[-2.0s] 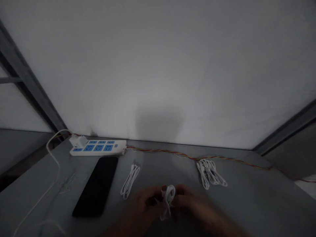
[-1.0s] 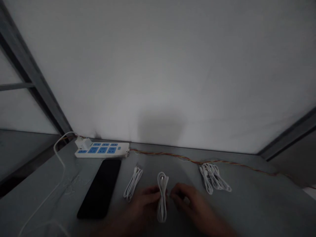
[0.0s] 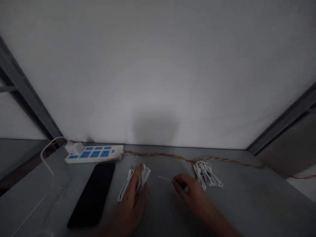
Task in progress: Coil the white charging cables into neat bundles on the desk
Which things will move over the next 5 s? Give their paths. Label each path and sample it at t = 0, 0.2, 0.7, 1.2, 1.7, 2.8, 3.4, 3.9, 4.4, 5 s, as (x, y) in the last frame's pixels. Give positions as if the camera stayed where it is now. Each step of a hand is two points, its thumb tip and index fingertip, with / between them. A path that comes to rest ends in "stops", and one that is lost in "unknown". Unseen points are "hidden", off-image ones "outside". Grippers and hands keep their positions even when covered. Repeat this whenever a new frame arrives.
white charging cable: (144, 178) (150, 182) (142, 172) (134, 172) (132, 179) stops
white charging cable: (213, 176) (213, 176) (210, 166) (199, 156) (160, 191) (160, 206) (159, 207) (159, 198) (157, 199) (147, 189)
thin white twist tie: (165, 178) (172, 171) hidden hidden hidden hidden hidden hidden hidden hidden
left hand: (147, 184)/(144, 169) (148, 195)/(156, 184) (138, 187)/(144, 173) (141, 189)/(147, 179) (158, 195)/(160, 186) (163, 207)/(162, 203) (162, 209)/(162, 209) (163, 201)/(164, 195) (159, 202)/(161, 197) (156, 189)/(152, 197)
right hand: (173, 181)/(172, 186) (178, 171)/(176, 175) (208, 167)/(208, 163) (200, 159)/(200, 152) (163, 192)/(159, 189) (165, 202)/(158, 200) (168, 211)/(161, 204) unknown

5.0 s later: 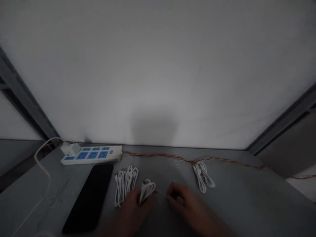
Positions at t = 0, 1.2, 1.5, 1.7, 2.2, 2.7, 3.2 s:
white charging cable: (147, 192) (145, 187) (148, 185) (144, 179) (138, 174) (137, 181) (137, 181)
white charging cable: (208, 175) (208, 175) (208, 175) (207, 173) (207, 168) (177, 180) (160, 196)
thin white twist tie: (162, 194) (167, 178) (175, 167) hidden hidden hidden hidden
left hand: (155, 191)/(152, 199) (149, 194)/(143, 172) (148, 192)/(147, 187) (143, 190)/(149, 190) (140, 189)/(144, 178) (160, 206)/(165, 191) (159, 198)/(160, 190)
right hand: (168, 196)/(169, 203) (176, 183)/(176, 189) (180, 168)/(179, 168) (196, 161)/(194, 161) (206, 169)/(205, 164) (180, 176)/(178, 171) (164, 197)/(157, 194)

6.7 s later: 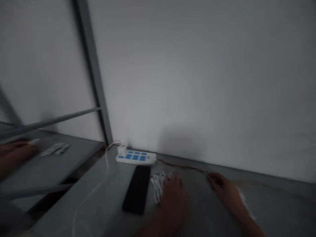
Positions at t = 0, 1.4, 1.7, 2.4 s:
white charging cable: (246, 205) (210, 192) (195, 184) (170, 165)
right hand: (210, 177)/(208, 177) (202, 183)/(200, 172) (195, 183)/(192, 172) (173, 166)/(170, 167)

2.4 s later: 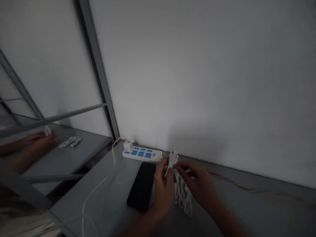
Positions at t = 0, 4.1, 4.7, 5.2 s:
white charging cable: (173, 166) (144, 154) (160, 162) (161, 159)
left hand: (171, 166)/(168, 157) (147, 150)/(154, 154) (158, 157)/(167, 159) (156, 152)/(164, 148)

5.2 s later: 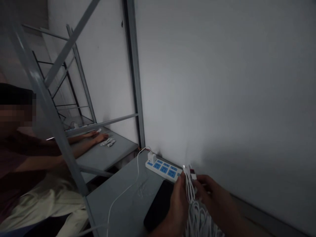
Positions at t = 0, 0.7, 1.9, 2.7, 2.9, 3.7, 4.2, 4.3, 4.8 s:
white charging cable: (189, 184) (191, 181) outside outside outside outside outside outside outside
left hand: (183, 173)/(193, 170) (182, 173)/(185, 172) outside outside outside outside/(231, 236) outside outside (223, 232)/(221, 222)
right hand: (193, 180)/(191, 182) (210, 178)/(206, 177) outside outside outside outside outside outside outside

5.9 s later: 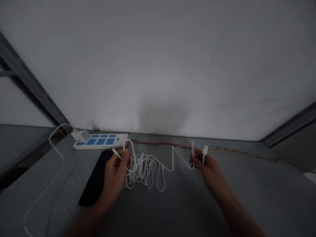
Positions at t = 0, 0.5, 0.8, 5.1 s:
white charging cable: (164, 166) (166, 169) (166, 174) (175, 194)
left hand: (130, 151)/(130, 157) (125, 147)/(128, 158) (132, 151)/(130, 151) (168, 201)/(166, 215)
right hand: (190, 154)/(189, 150) (202, 151)/(199, 153) (199, 150)/(197, 150) (178, 195)/(166, 174)

